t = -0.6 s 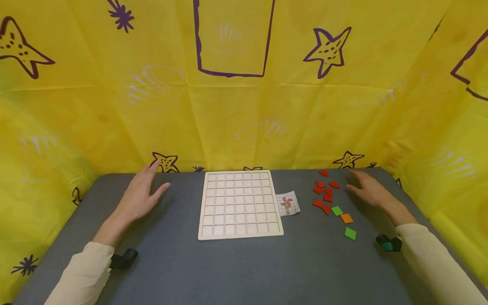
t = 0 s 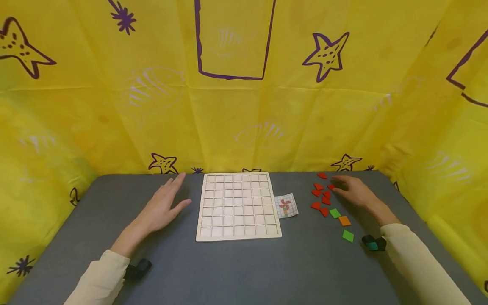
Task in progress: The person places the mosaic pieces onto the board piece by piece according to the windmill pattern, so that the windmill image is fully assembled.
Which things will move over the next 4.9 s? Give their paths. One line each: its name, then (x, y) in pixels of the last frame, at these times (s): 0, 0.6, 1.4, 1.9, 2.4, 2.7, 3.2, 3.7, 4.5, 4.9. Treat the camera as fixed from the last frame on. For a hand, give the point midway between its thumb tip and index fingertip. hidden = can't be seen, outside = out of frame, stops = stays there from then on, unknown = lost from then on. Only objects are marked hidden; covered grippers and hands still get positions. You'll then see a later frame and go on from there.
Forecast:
red quarter-circle mosaic piece: (332, 187) (331, 187) (332, 187) (333, 189) (336, 191) (336, 186) (336, 182) (329, 179) (311, 176) (303, 177)
left hand: (184, 188) (204, 209) (207, 218) stops
right hand: (332, 185) (327, 188) (329, 189) (331, 192) (334, 192) (334, 187) (334, 182) (327, 179) (308, 176) (300, 176)

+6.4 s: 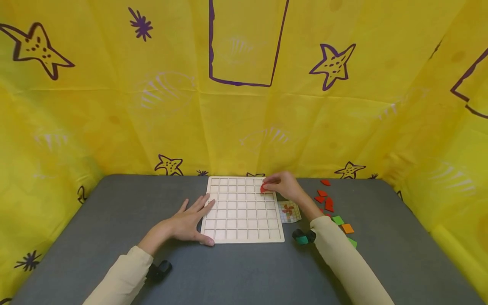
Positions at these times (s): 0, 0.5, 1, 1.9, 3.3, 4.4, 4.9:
red quarter-circle mosaic piece: (264, 189) (251, 186) (246, 186) (241, 189) stops
right hand: (261, 186) (249, 184) (244, 184) (240, 187) (304, 184) (318, 195) (320, 195)

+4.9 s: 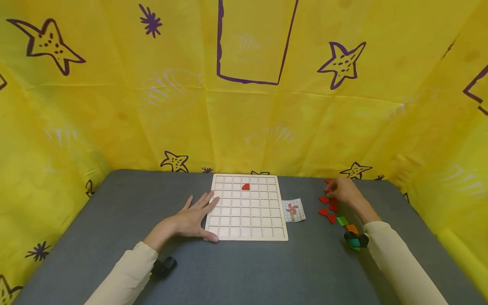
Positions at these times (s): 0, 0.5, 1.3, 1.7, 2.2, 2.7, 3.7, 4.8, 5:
red quarter-circle mosaic piece: (328, 191) (326, 182) (312, 180) (307, 179) (291, 182) (276, 181) (248, 193) stops
right hand: (325, 195) (322, 184) (310, 177) (302, 176) (287, 177) (274, 180) (243, 191) (243, 191) (246, 187)

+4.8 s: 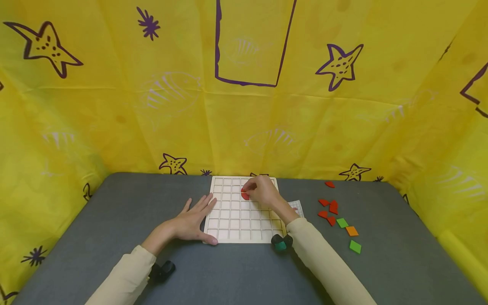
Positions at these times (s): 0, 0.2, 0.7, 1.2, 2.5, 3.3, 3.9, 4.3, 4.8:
red quarter-circle mosaic piece: (323, 202) (323, 202) hidden hidden (324, 201) (321, 191) (306, 187) (296, 189) (286, 190)
right hand: (242, 193) (245, 189) (268, 182) (291, 185) (321, 204) (317, 194) (303, 188) (294, 190) (283, 190)

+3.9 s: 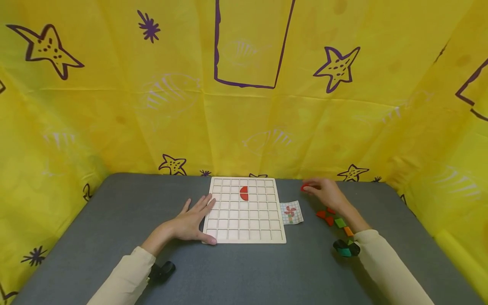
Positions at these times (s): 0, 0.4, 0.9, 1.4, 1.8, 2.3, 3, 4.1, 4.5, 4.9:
red quarter-circle mosaic piece: (304, 187) (294, 190) (284, 190) (271, 193) (261, 195) (253, 198) stops
right hand: (302, 188) (292, 190) (281, 190) (268, 192) (258, 193) (250, 194) (251, 197) (272, 187) (297, 185) (315, 192)

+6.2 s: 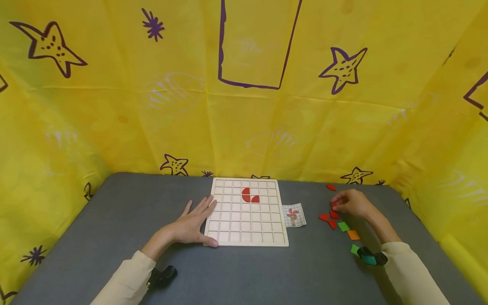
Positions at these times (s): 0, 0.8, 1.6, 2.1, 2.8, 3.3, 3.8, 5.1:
red quarter-circle mosaic piece: (335, 204) (323, 196) (304, 192) (291, 192) (274, 195) (266, 199) stops
right hand: (332, 208) (321, 196) (302, 193) (289, 193) (271, 196) (263, 199) (261, 199) (292, 197)

